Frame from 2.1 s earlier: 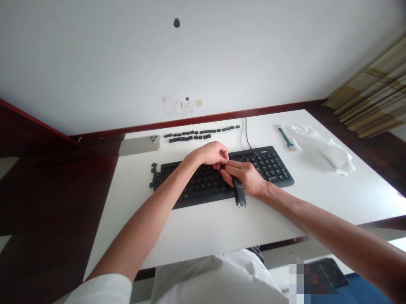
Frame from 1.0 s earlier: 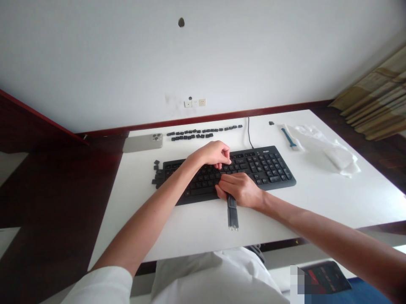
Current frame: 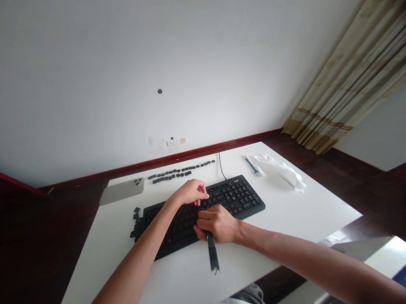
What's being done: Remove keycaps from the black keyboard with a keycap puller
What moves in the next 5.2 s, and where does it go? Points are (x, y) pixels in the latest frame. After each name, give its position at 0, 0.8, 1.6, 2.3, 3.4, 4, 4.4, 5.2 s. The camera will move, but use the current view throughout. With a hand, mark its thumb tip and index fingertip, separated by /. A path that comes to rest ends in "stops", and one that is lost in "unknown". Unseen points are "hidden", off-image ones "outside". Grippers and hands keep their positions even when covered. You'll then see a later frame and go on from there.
black keycap puller: (213, 253) (212, 253) (227, 225) (236, 180) (224, 185) (224, 201) (228, 217) (225, 222)
right hand: (197, 227)/(206, 232) (197, 228)/(205, 233) (207, 209)/(212, 216) (219, 174)/(220, 186) (208, 183)/(214, 191) (207, 196)/(213, 201) (209, 207)/(206, 201) (209, 203)/(215, 209)

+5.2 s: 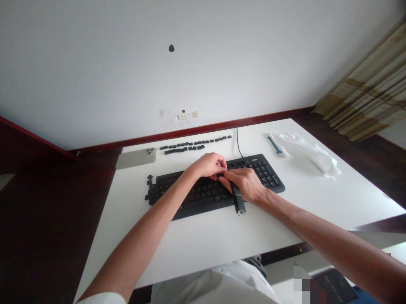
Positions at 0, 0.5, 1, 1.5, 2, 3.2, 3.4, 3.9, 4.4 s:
black keycap puller: (238, 198) (237, 212) (237, 213) (234, 214) (235, 214) (257, 159) (251, 160) (258, 152) (248, 157)
left hand: (223, 171)/(225, 172) (226, 174)/(223, 173) (226, 174)/(223, 173) (227, 172)/(223, 173) (227, 173)/(223, 173) (228, 170)/(228, 170) (229, 170)/(230, 169) (232, 171)/(230, 171) (235, 174)/(230, 169)
right hand: (222, 179)/(228, 185) (221, 188)/(231, 197) (221, 187)/(230, 196) (221, 188)/(230, 195) (221, 188)/(230, 195) (239, 150)/(246, 159) (239, 153)/(244, 160) (239, 151)/(246, 161) (235, 154)/(236, 158)

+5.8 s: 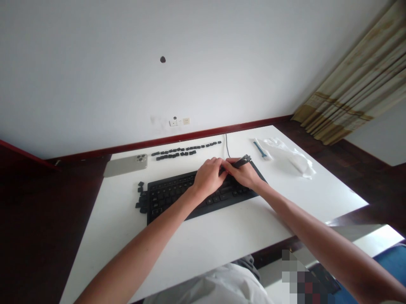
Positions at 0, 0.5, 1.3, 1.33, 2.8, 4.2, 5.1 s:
black keycap puller: (240, 162) (242, 164) (254, 167) (252, 170) (253, 161) (258, 152) (234, 160)
right hand: (222, 161)/(228, 172) (224, 160)/(224, 170) (229, 159)/(232, 172) (229, 159)/(232, 172) (232, 154)/(240, 166) (237, 153)/(230, 158) (227, 159)/(226, 162)

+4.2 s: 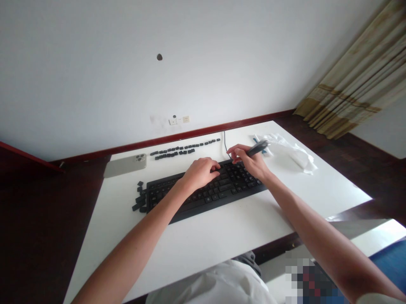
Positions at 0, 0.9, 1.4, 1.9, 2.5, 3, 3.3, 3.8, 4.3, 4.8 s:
black keycap puller: (256, 149) (233, 158) (240, 159) (243, 160) (262, 154) (261, 151) (258, 151) (260, 151) (259, 156) (210, 156)
wide black keycap: hidden hidden hidden hidden (217, 161) (202, 160) (205, 153) (204, 147) stops
left hand: (218, 173)/(220, 170) (222, 173)/(222, 169) (222, 173)/(222, 170) (225, 173)/(224, 169) (220, 164)/(221, 160) (201, 162)/(203, 162) (204, 154)/(205, 155) (204, 150)/(204, 147) (155, 173)/(158, 172) (155, 182)/(158, 183)
right hand: (235, 151)/(228, 156) (225, 157)/(225, 161) (221, 158)/(226, 169) (224, 157)/(230, 170) (238, 145)/(242, 160) (242, 142)/(246, 157) (241, 144)/(245, 157) (241, 144)/(246, 157) (239, 147)/(238, 150) (190, 160)/(190, 160)

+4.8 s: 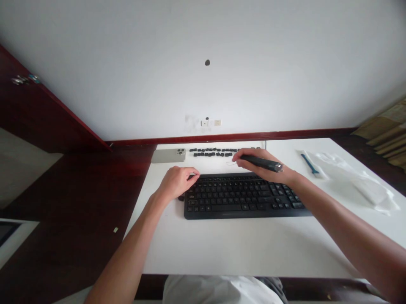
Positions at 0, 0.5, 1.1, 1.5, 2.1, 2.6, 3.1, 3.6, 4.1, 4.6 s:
black keycap puller: (262, 163) (217, 176) (214, 177) (209, 182) (210, 180) (214, 177) (212, 178) (212, 178) (206, 190) (212, 220)
left hand: (196, 175)/(198, 177) (189, 168)/(190, 170) (191, 170)/(192, 171) (188, 169)/(187, 172) (195, 205)/(195, 202) (201, 195)/(198, 187) (202, 194)/(199, 188) (199, 194)/(199, 189) (193, 196)/(195, 190) (192, 197)/(201, 187)
right hand: (239, 162)/(236, 162) (205, 179)/(203, 182) (205, 182)/(200, 185) (208, 184)/(200, 188) (210, 183)/(202, 184) (209, 177)/(206, 180) (206, 181)/(204, 185) (207, 181)/(205, 185) (207, 188)/(202, 190) (202, 199)/(200, 198)

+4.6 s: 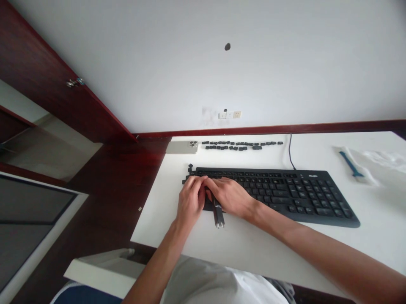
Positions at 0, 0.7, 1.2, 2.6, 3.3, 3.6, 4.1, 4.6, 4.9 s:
black keycap puller: (218, 212) (210, 213) (209, 214) (238, 163) (223, 186) (222, 187) (228, 164) (227, 171) (226, 171)
left hand: (200, 188)/(209, 180) (200, 190)/(210, 181) (201, 189)/(209, 183) (204, 152)/(209, 152) (204, 154)/(208, 155) (204, 152)/(206, 153) (204, 157)/(206, 159) (216, 197)/(213, 181) (218, 205)/(213, 182)
right hand: (209, 191)/(208, 190) (204, 195)/(206, 196) (206, 192)/(205, 196) (240, 152)/(237, 155) (219, 164)/(223, 169) (217, 166)/(221, 171) (222, 161)/(219, 158) (218, 176)/(218, 178) (220, 176)/(219, 179)

